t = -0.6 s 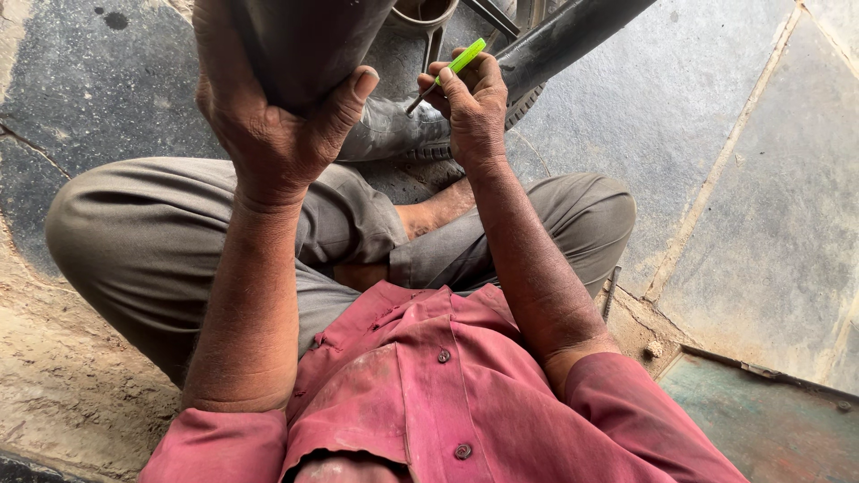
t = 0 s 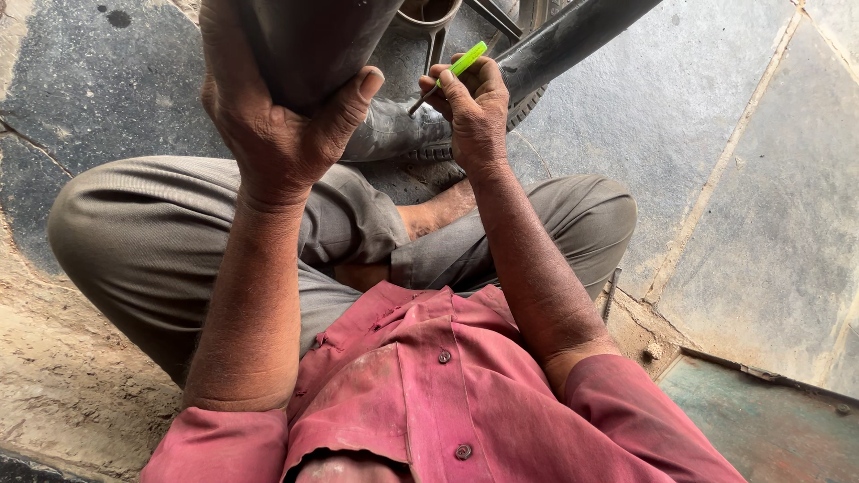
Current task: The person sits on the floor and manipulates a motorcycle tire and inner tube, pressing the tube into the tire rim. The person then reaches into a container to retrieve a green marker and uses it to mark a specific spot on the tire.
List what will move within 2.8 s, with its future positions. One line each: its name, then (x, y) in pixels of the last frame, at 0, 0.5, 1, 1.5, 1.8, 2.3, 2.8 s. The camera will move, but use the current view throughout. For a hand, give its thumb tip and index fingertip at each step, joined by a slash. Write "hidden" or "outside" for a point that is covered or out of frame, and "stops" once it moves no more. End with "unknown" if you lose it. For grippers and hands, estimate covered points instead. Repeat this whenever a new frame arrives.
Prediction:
green-handled marking tool: (451, 71) (451, 77) (453, 82) stops
right hand: (447, 72)/(454, 57) (449, 75)/(449, 70) stops

